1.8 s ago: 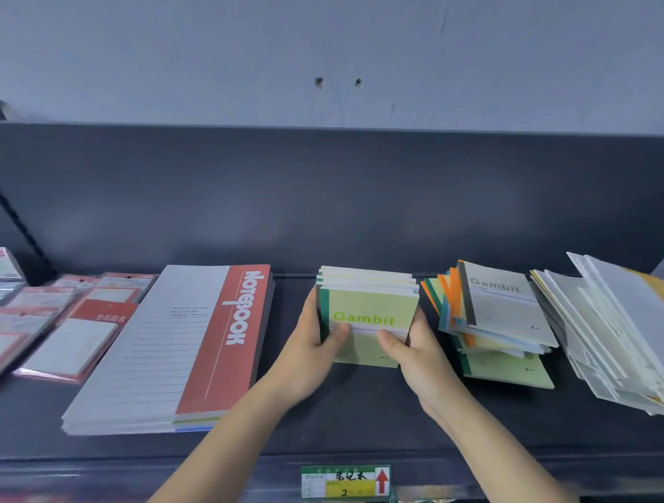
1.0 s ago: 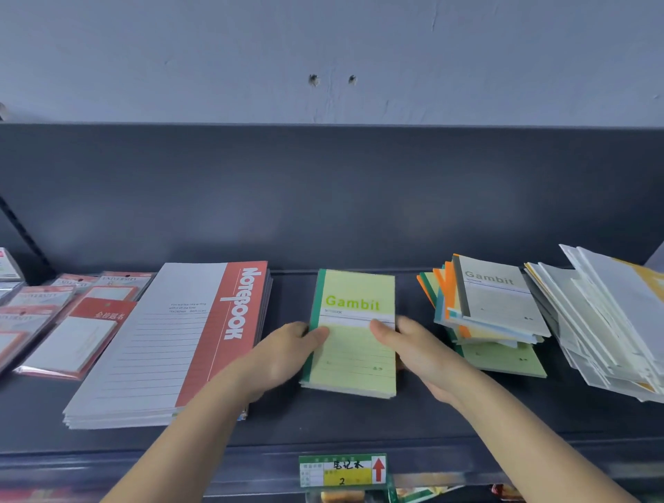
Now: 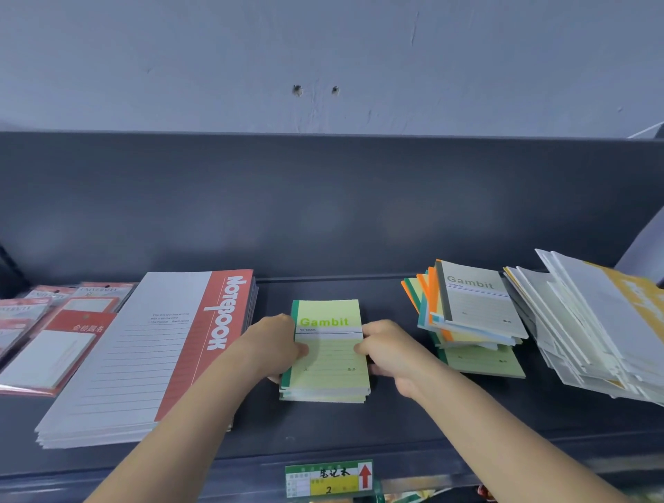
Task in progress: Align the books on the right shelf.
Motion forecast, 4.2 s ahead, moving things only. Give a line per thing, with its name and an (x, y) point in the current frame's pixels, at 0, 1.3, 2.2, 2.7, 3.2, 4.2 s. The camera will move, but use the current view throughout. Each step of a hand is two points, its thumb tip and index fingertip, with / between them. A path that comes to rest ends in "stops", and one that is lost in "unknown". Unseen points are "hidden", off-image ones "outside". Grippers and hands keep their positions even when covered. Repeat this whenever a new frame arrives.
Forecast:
green Gambit notebook bundle: (327, 349) (332, 363) stops
grey Gambit notebook bundle: (475, 302) (487, 284) (361, 264) (348, 303) (341, 299) (328, 331)
left hand: (302, 342)/(293, 344) (445, 302)/(426, 307) (342, 289)/(336, 256) (329, 314)/(304, 257) (313, 301)/(322, 268) (297, 305)/(295, 330)
right hand: (362, 351)/(342, 344) (482, 310)/(492, 280) (376, 292)/(403, 255) (344, 325)/(359, 280) (359, 316)/(353, 284) (346, 327)/(343, 343)

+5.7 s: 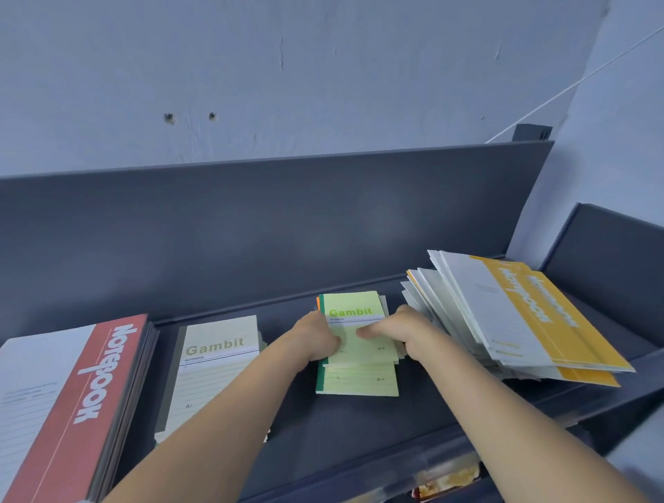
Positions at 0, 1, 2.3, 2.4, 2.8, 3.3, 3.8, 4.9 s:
grey Gambit notebook bundle: (211, 371) (211, 371) (211, 371) (211, 371) (211, 371) (211, 371) (202, 435) (206, 432)
green Gambit notebook bundle with orange spines: (358, 338) (363, 310) (306, 286) (260, 296) (234, 337) (233, 349) stops
left hand: (334, 335)/(333, 337) (344, 306)/(332, 262) (272, 286)/(278, 280) (223, 286)/(237, 299) (187, 327)/(199, 352) (188, 359)/(210, 372) (192, 353)/(212, 359) (136, 343)/(221, 371)
right hand: (355, 335)/(381, 326) (372, 327)/(392, 291) (327, 298)/(307, 283) (285, 301)/(265, 297) (233, 332)/(239, 343) (249, 348)/(230, 358) (235, 357)/(213, 355) (240, 331)/(209, 361)

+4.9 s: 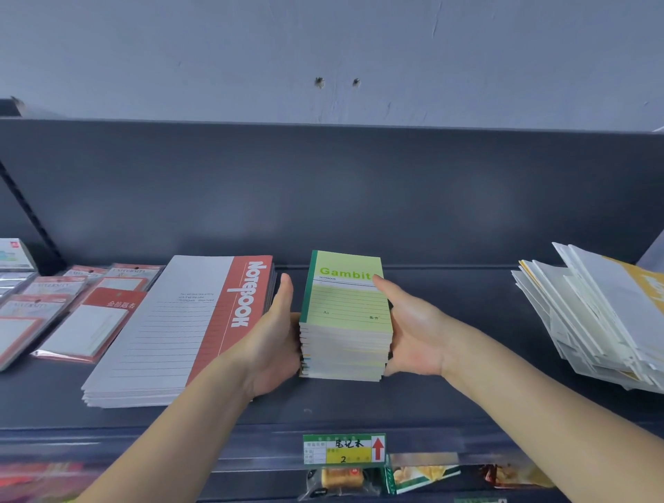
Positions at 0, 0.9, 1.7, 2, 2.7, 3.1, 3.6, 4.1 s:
green Gambit notebook bundle with orange spines: (348, 298) (346, 298) (327, 301) stops
yellow and white notebook bundle: (619, 303) (619, 303) (663, 321) outside outside (639, 258) (512, 276) (518, 293)
left hand: (292, 272)/(351, 312) (312, 302)/(325, 310) (617, 312)/(589, 330) (633, 305)/(628, 314) (622, 307)/(622, 308) (595, 240)/(591, 235) (486, 291)/(467, 258) (530, 307)/(472, 254)
right hand: (371, 281)/(340, 301) (365, 273)/(352, 277) outside outside outside outside/(658, 249) (531, 292)/(537, 262) (519, 321)/(515, 275)

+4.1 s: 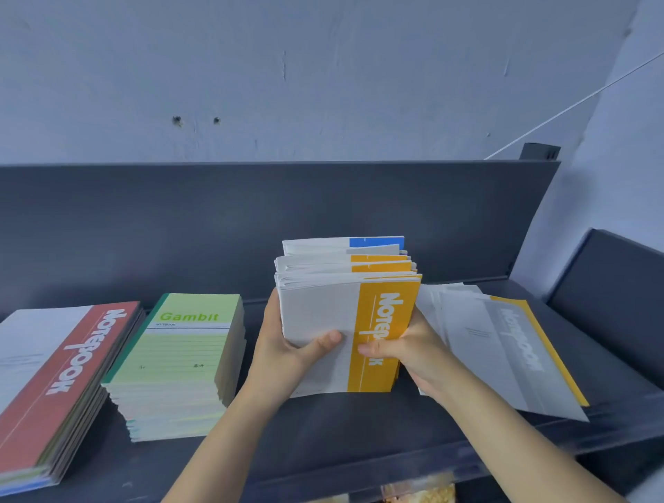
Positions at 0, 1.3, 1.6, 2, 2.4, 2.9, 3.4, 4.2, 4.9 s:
yellow and white notebook bundle: (348, 322) (304, 324) (305, 323) (292, 329) (279, 327) (315, 323) (323, 327) (330, 369) (339, 371)
left hand: (344, 336)/(309, 284) (335, 322)/(299, 258) (338, 317)/(284, 251) (336, 315)/(311, 258) (342, 318)/(313, 259) (337, 324)/(311, 280) (328, 320)/(307, 287) (311, 337)/(300, 325) (451, 343)/(426, 343)
right hand: (352, 349)/(363, 300) (367, 313)/(373, 281) (355, 318)/(375, 275) (266, 309)/(286, 212) (297, 325)/(300, 232) (358, 316)/(370, 283) (361, 338)/(368, 299) (362, 329)/(373, 314) (499, 355)/(513, 349)

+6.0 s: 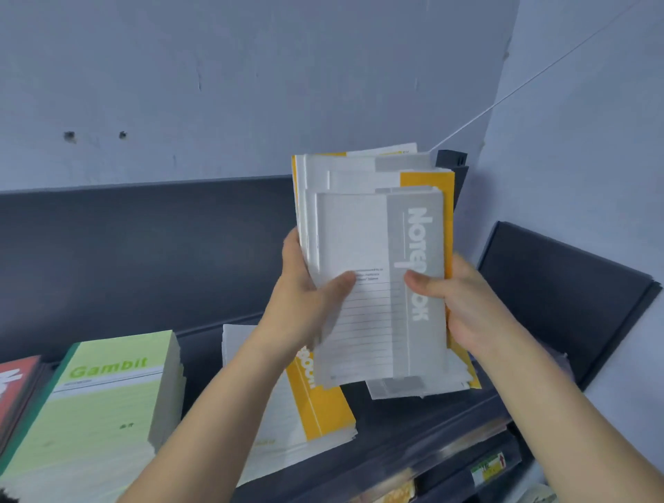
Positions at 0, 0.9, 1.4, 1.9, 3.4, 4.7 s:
grey and white notebook bundle: (377, 275) (301, 315) (299, 309) (284, 359) (275, 365) (275, 365)
grey and white notebook bundle with mixed covers: (427, 382) (427, 382) (427, 382) (427, 382) (396, 348) (420, 333)
left hand: (357, 269)/(319, 221) (297, 309)/(253, 263) (283, 289)/(262, 274) (255, 320)/(231, 325) (355, 334)/(342, 333) (370, 351)/(378, 344)
right hand: (400, 276)/(402, 246) (317, 323)/(324, 283) (325, 302)/(329, 277) (296, 327)/(303, 328) (399, 332)/(407, 311) (416, 330)/(433, 325)

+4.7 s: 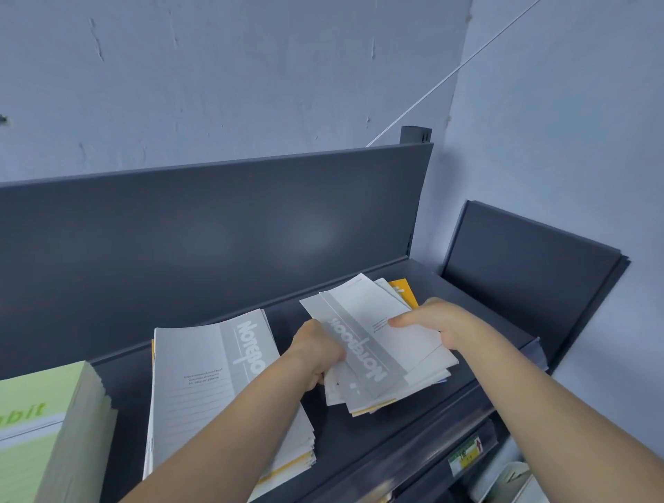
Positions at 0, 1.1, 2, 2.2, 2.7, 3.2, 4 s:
grey and white notebook bundle with mixed covers: (379, 342) (378, 289) (369, 304) (368, 304) (366, 291) (260, 309) (179, 399)
left hand: (333, 356)/(342, 347) (354, 300)/(327, 269) (359, 295)/(327, 253) (355, 314)/(329, 272) (350, 306)/(329, 279) (273, 288)/(282, 284) (167, 363)/(198, 387)
right hand: (382, 327)/(402, 318) (400, 303)/(409, 263) (379, 310)/(388, 268) (386, 311)/(388, 270) (386, 296)/(387, 264) (331, 265)/(318, 258) (263, 343)/(261, 350)

